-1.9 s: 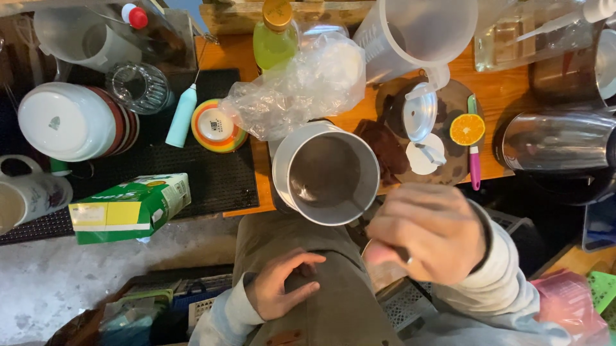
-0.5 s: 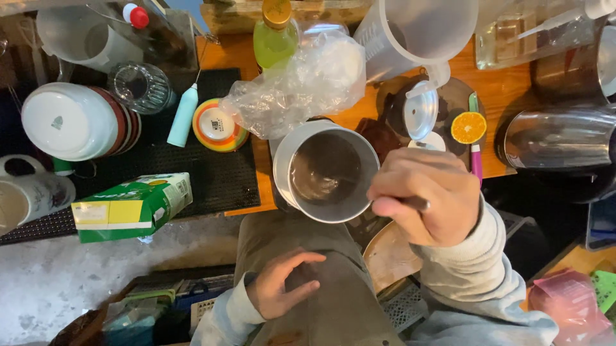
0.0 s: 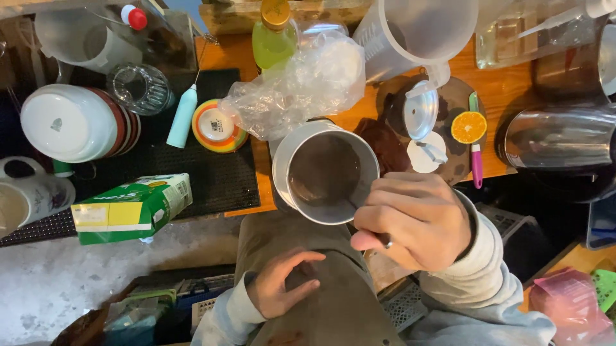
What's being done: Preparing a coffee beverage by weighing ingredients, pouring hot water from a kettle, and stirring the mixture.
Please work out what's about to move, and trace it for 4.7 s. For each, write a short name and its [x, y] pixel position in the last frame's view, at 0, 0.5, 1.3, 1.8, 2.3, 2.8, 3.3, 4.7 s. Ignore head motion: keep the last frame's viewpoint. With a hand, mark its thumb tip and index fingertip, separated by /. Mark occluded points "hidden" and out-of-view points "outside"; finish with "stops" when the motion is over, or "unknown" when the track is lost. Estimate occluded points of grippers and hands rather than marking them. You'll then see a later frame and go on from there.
long metal bar spoon: [356, 209] [374, 207] [347, 161] [380, 205] [336, 212] [375, 166] [340, 234] [331, 209]
right hand: [360, 241]/[365, 224] [384, 243]/[386, 227] [353, 184]/[352, 174] [387, 235]/[389, 223] [331, 246]/[334, 225] [385, 183]/[384, 176] [349, 278]/[351, 249] [322, 237]/[324, 215]

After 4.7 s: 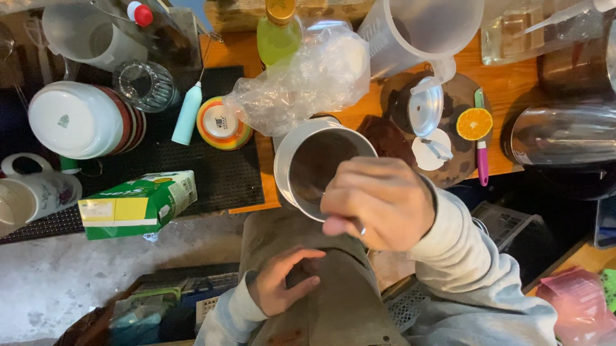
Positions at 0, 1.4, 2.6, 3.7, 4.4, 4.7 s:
long metal bar spoon: [337, 202] [387, 175] [374, 202] [381, 176] [365, 171] [355, 218]
right hand: [328, 230]/[330, 209] [388, 208]/[389, 193] [378, 230]/[381, 217] [388, 194]/[391, 189] [365, 192]/[367, 181] [361, 252]/[365, 232]

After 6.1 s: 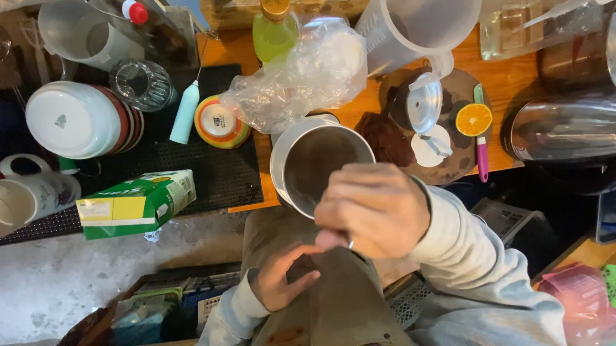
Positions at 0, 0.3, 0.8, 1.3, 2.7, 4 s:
long metal bar spoon: [329, 211] [352, 158] [338, 220] [358, 171] [348, 211] [346, 220]
right hand: [323, 246]/[326, 220] [355, 185]/[357, 172] [336, 250]/[341, 230] [355, 194]/[364, 182] [350, 244]/[350, 224] [350, 253]/[353, 233]

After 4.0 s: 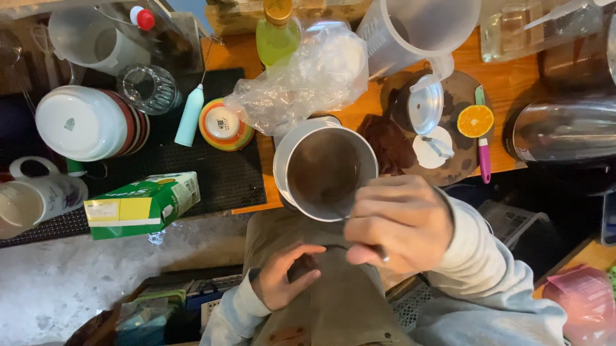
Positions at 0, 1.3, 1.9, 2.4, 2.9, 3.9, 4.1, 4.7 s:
long metal bar spoon: [346, 218] [358, 191] [349, 182] [346, 200] [364, 195] [367, 199] [344, 190] [357, 190]
right hand: [351, 251]/[353, 231] [360, 218]/[362, 202] [347, 207]/[352, 191] [344, 224]/[350, 208] [365, 216]/[366, 201] [368, 215]/[372, 207] [343, 214]/[348, 202] [360, 204]/[364, 195]

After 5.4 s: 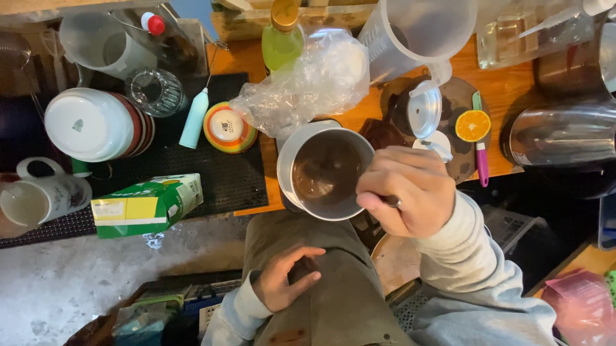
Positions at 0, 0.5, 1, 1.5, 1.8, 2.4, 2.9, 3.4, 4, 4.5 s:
long metal bar spoon: [357, 185] [354, 185] [362, 187] [358, 180] [357, 181] [353, 188] [358, 174] [361, 179] [356, 197] [365, 163]
right hand: [363, 202]/[364, 193] [364, 200]/[363, 191] [364, 204]/[368, 195] [363, 203]/[363, 192] [361, 202]/[364, 192] [358, 206]/[359, 194] [360, 195]/[363, 186] [362, 198]/[368, 192] [357, 215]/[365, 207] [366, 181]/[370, 174]

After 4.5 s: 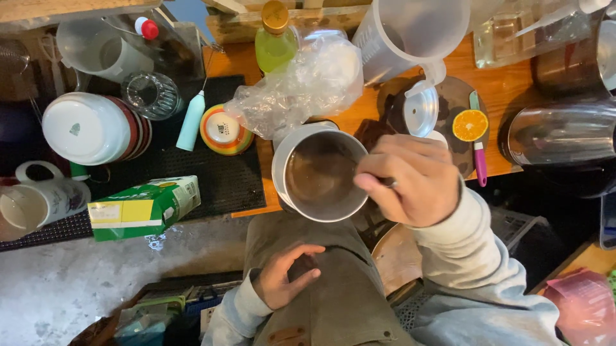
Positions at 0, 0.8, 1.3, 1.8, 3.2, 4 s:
long metal bar spoon: [356, 165] [354, 176] [331, 194] [339, 216] [353, 197] [348, 192]
right hand: [357, 183]/[362, 176] [354, 191]/[364, 187] [331, 216]/[335, 201] [341, 237]/[348, 224] [356, 210]/[357, 201] [348, 207]/[354, 199]

